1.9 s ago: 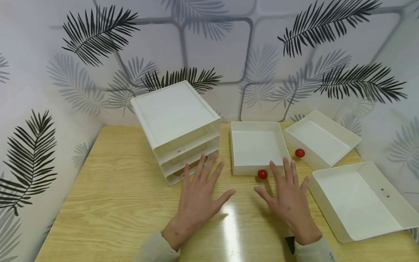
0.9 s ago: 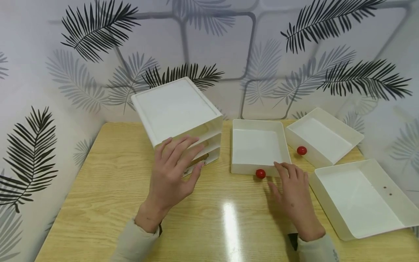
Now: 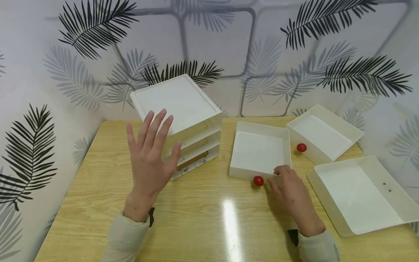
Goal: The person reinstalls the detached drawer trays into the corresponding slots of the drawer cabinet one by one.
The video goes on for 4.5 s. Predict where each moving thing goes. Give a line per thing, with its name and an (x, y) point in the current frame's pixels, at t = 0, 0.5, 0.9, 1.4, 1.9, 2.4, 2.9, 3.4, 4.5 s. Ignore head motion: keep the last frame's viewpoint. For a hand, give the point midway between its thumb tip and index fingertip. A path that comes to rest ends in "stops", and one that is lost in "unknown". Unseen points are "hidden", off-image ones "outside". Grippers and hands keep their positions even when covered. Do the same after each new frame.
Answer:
white drawer tray with red knob: (261, 151) (261, 153) (258, 154) (248, 159) (249, 164) (251, 169) (252, 174) (247, 180) (226, 185)
right hand: (268, 174) (265, 179) (262, 181) (256, 186) (258, 190) (262, 195) (264, 200) (262, 206) (246, 211)

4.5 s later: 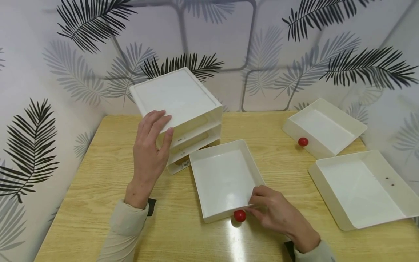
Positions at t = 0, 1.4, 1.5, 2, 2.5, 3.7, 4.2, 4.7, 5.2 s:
white drawer tray with red knob: (226, 180) (211, 181) (210, 182) (206, 179) (204, 174) (203, 169) (201, 168) stops
right hand: (246, 205) (234, 204) (233, 204) (231, 201) (228, 192) (225, 173) (226, 165) (224, 163) (222, 160)

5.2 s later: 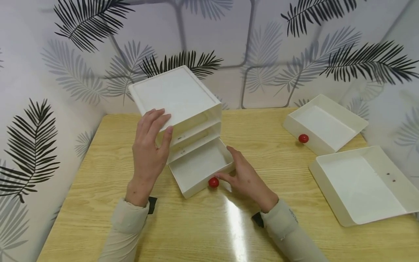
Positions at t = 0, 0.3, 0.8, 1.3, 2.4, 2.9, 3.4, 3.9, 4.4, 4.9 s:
white drawer tray with red knob: (199, 164) (199, 164) (199, 163) (198, 161) (195, 158) stops
right hand: (222, 158) (221, 157) (219, 153) (216, 148) (213, 143) (213, 142) (212, 142) (217, 145) (237, 150) (272, 155)

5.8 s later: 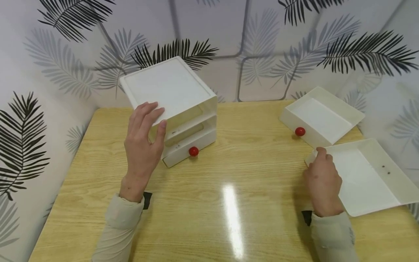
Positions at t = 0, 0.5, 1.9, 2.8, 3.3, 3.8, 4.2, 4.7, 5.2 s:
white drawer tray with red knob: (360, 178) (341, 180) (322, 179) (314, 175) (313, 176) (294, 169) (282, 160) (270, 153) (265, 148)
right hand: (306, 156) (289, 153) (277, 162) (313, 155) (329, 163) (316, 162) (309, 159) (291, 161) (286, 165)

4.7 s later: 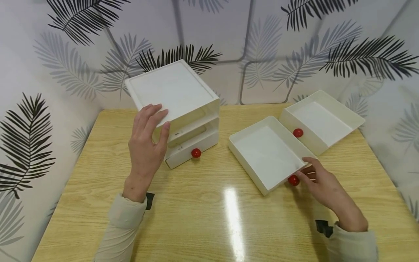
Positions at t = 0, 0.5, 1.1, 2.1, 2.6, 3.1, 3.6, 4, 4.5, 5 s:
white drawer tray with red knob: (271, 154) (267, 150) (261, 146) (262, 147) (259, 147) (258, 149) (251, 156) (244, 158) (229, 159) (220, 162)
right hand: (292, 163) (287, 166) (271, 167) (274, 170) (273, 173) (275, 175) (272, 183) (267, 184) (254, 185) (245, 187)

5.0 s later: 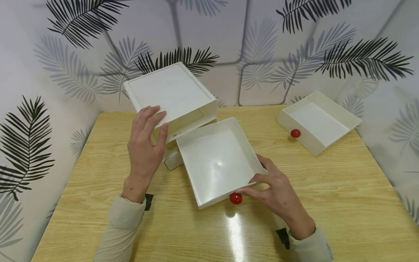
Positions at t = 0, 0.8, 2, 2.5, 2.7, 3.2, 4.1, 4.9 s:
white drawer tray with red knob: (218, 162) (208, 168) (202, 157) (202, 155) (202, 154) (199, 152) (195, 147) (193, 145)
right hand: (243, 187) (237, 191) (229, 172) (229, 158) (229, 154) (226, 149) (218, 141) (214, 136)

